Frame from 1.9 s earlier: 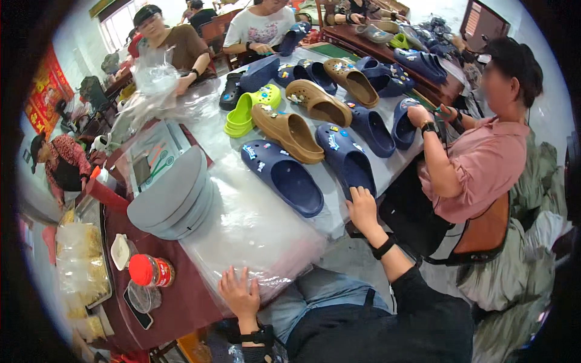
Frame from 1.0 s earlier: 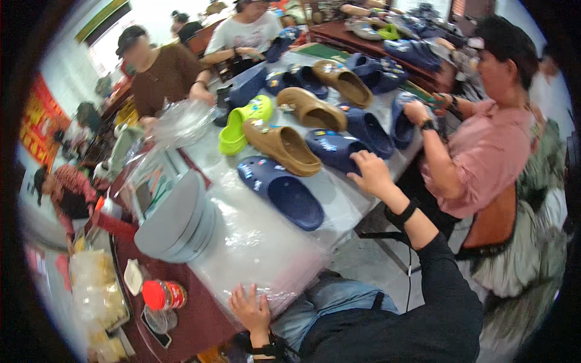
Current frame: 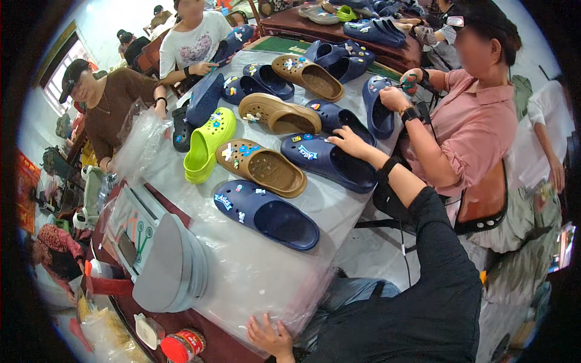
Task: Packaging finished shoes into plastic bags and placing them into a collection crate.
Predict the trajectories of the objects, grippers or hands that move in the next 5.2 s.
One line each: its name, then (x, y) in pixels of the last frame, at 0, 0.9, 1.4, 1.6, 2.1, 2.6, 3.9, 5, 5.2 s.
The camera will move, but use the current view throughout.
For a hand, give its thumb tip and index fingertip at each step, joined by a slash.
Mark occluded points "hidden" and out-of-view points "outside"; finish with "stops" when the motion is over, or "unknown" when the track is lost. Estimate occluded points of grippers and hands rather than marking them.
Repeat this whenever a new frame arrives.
navy clog with lettering charm: (329, 162) (329, 162) (329, 162) (329, 162) (329, 162) (329, 162) (335, 167) (349, 262) (353, 301)
brown clog with charms: (280, 114) (269, 113) (266, 118) (266, 125) (280, 134) (295, 143) stops
clear plastic bag: (259, 277) (259, 277) (259, 277) (259, 277) (259, 277) (259, 277) (259, 277) (259, 277) (247, 281)
left hand: (278, 323)/(265, 316) (276, 321)/(263, 316) (277, 324)/(265, 316) (276, 323)/(264, 315) (274, 324)/(262, 316) (275, 321)/(260, 315) (276, 320)/(263, 315) (282, 305)/(262, 296) (289, 310)/(256, 297)
right hand: (327, 142)/(330, 132) (294, 129)/(291, 116) (286, 135)/(280, 122) (284, 132)/(279, 119) (309, 165)/(307, 135) (322, 183)/(325, 151) (326, 183)/(328, 151) (429, 223)/(424, 221) (425, 248)/(416, 245)

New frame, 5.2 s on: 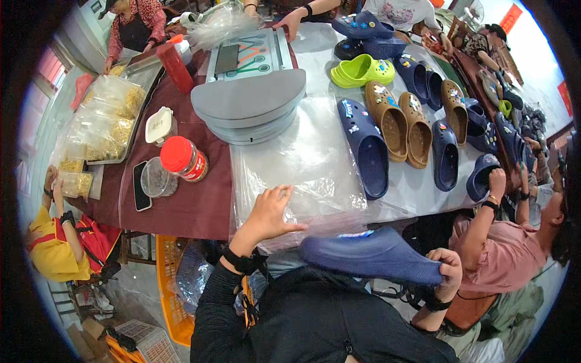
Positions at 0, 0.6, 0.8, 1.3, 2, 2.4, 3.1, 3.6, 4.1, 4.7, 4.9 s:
navy clog with lettering charm: (374, 256) (365, 252) (368, 234) (341, 199) (321, 160) stops
navy clog with small charms: (482, 177) (482, 177) (482, 177) (482, 177) (482, 177) (482, 177) (482, 177) (482, 177) (482, 177) (411, 85) (413, 103)
brown clog with charms: (416, 131) (416, 131) (416, 131) (416, 131) (416, 131) (416, 131) (416, 131) (415, 139) (411, 119) (408, 111) (407, 107)
clear plastic bag: (298, 172) (298, 172) (309, 169) (324, 192) (302, 171) (298, 177) stops
left hand: (301, 224)/(291, 189) (294, 210)/(302, 193) (299, 208)/(308, 191) (323, 246)/(342, 238) (309, 234)/(319, 218) (298, 227)/(314, 214) (295, 232)/(311, 216) (298, 237)/(304, 207) (298, 241)/(307, 212) (334, 239)/(325, 203) (323, 225)/(312, 198)
right hand: (446, 267)/(435, 265) (432, 270)/(421, 266) (410, 274)/(400, 266) (350, 260)/(347, 251) (326, 251)/(327, 230) unknown

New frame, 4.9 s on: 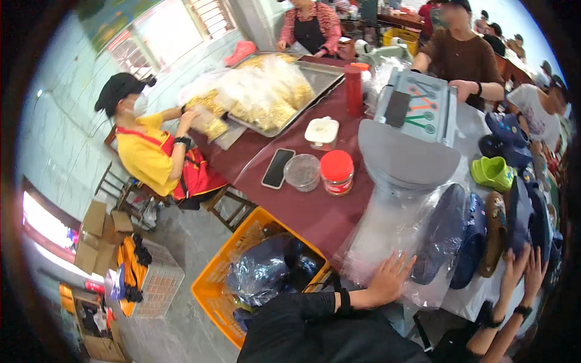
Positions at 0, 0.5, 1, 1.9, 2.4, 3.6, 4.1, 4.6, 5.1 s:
navy clog with small charms: (518, 216) (477, 279) (483, 302) (417, 341) (408, 329) (406, 288) (407, 281) (409, 280) (413, 233)
clear plastic bag: (409, 240) (420, 233) (420, 236) (417, 237) (412, 231) (415, 231) (416, 237) (414, 243) (415, 236)
left hand: (406, 284)/(414, 258) (393, 261)/(403, 250) (390, 264)/(390, 250) (385, 262)/(383, 253) (387, 259)/(386, 252) (386, 262)/(404, 251) (382, 273)/(401, 265) (379, 283)/(397, 279) (377, 293)/(391, 287)
right hand: (513, 253)/(526, 243) (484, 338)/(487, 327) outside/(480, 355) outside outside (380, 345)/(378, 335) (368, 334)/(373, 329) (372, 328)/(376, 324) (388, 297)/(387, 285)

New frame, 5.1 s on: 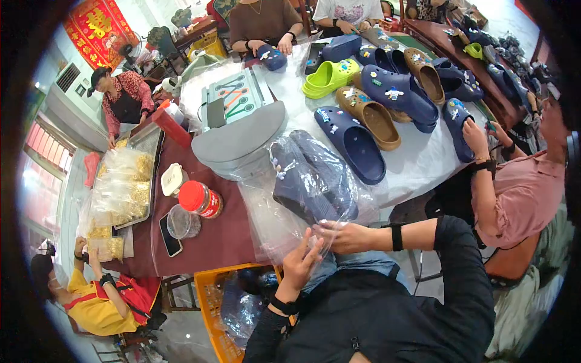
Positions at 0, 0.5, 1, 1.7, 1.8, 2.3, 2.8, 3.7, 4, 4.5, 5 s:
navy clog with lettering charm: (329, 172) (317, 181) (300, 242) (169, 310) (161, 312) (242, 315) (246, 307) (260, 315) (259, 315) (250, 299) (260, 301)
navy clog with small charms: (300, 186) (297, 196) (277, 247) (172, 313) (165, 315) (235, 325) (235, 307) (248, 318) (250, 319) (239, 306) (251, 306)
clear plastic bag: (304, 186) (304, 194) (286, 243) (176, 306) (168, 310) (241, 318) (246, 307) (256, 315) (256, 315) (246, 303) (257, 303)
left hand: (319, 254)/(320, 240) (310, 245)/(308, 242) (236, 269)/(239, 256) (158, 326)/(163, 320) (152, 329)/(157, 324) (224, 347)/(225, 344) (229, 325)/(230, 321) (250, 318)/(251, 314) (237, 309)/(237, 307) (246, 284)/(238, 275) (250, 279)/(235, 271)
right hand: (335, 246)/(324, 240) (340, 242)/(334, 214) (334, 274)/(329, 217) (330, 253)/(317, 252) (333, 253)/(321, 252) (336, 253)/(326, 254) (336, 257)/(327, 257) (338, 260)/(330, 258) (337, 262)/(329, 260) (338, 260)/(330, 258) (332, 267)/(324, 264)

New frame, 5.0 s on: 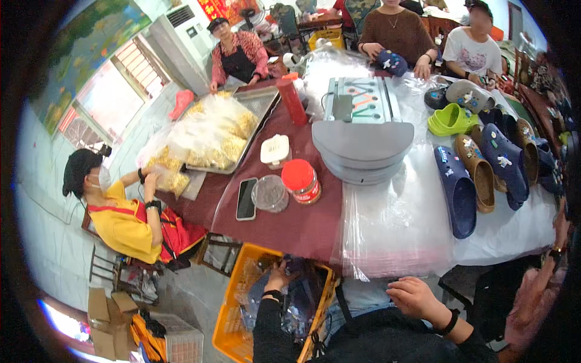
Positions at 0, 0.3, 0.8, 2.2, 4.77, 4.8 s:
navy clog with lettering charm: (456, 191) (456, 191) (456, 191) (456, 191) (415, 294) (416, 291)
clear plastic bag: (392, 222) (392, 222) (392, 222) (392, 222) (406, 217) (406, 216)
left hand: (297, 272)/(287, 258) (287, 273)/(281, 266) (321, 266)/(328, 272) (324, 134)/(327, 138) (388, 238)/(393, 227) (388, 237)/(393, 226)
right hand: (393, 297)/(390, 292) (392, 296)/(390, 288) (363, 309)/(357, 297) (316, 307)/(313, 299) (442, 332)/(432, 319) (441, 331)/(432, 318)

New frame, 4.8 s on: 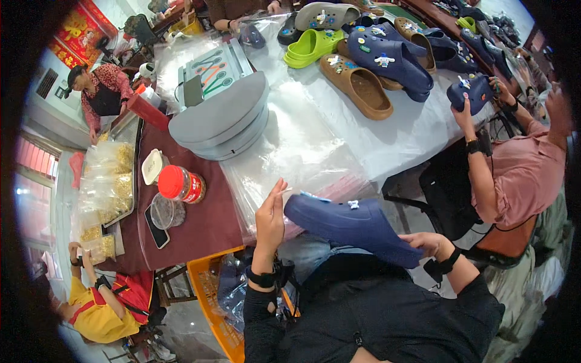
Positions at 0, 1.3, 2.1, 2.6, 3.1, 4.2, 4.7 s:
navy clog with lettering charm: (352, 227) (333, 183) (347, 145) (337, 147) (335, 145) (333, 128) (323, 124)
clear plastic bag: (295, 163) (300, 166) (323, 146) (310, 142) (312, 140) (312, 147) (308, 144)
left hand: (280, 196)/(282, 181) (326, 230)/(337, 211) (339, 239)/(351, 223) (281, 206)/(276, 196) (283, 193)/(279, 191) (316, 207)/(312, 209) (314, 202)/(308, 204)
right hand: (405, 250)/(388, 241) (360, 233)/(345, 236) (350, 201)/(338, 201) (341, 200)/(326, 203) (334, 198)/(320, 200) (373, 160)/(341, 160) (363, 159)/(342, 177)

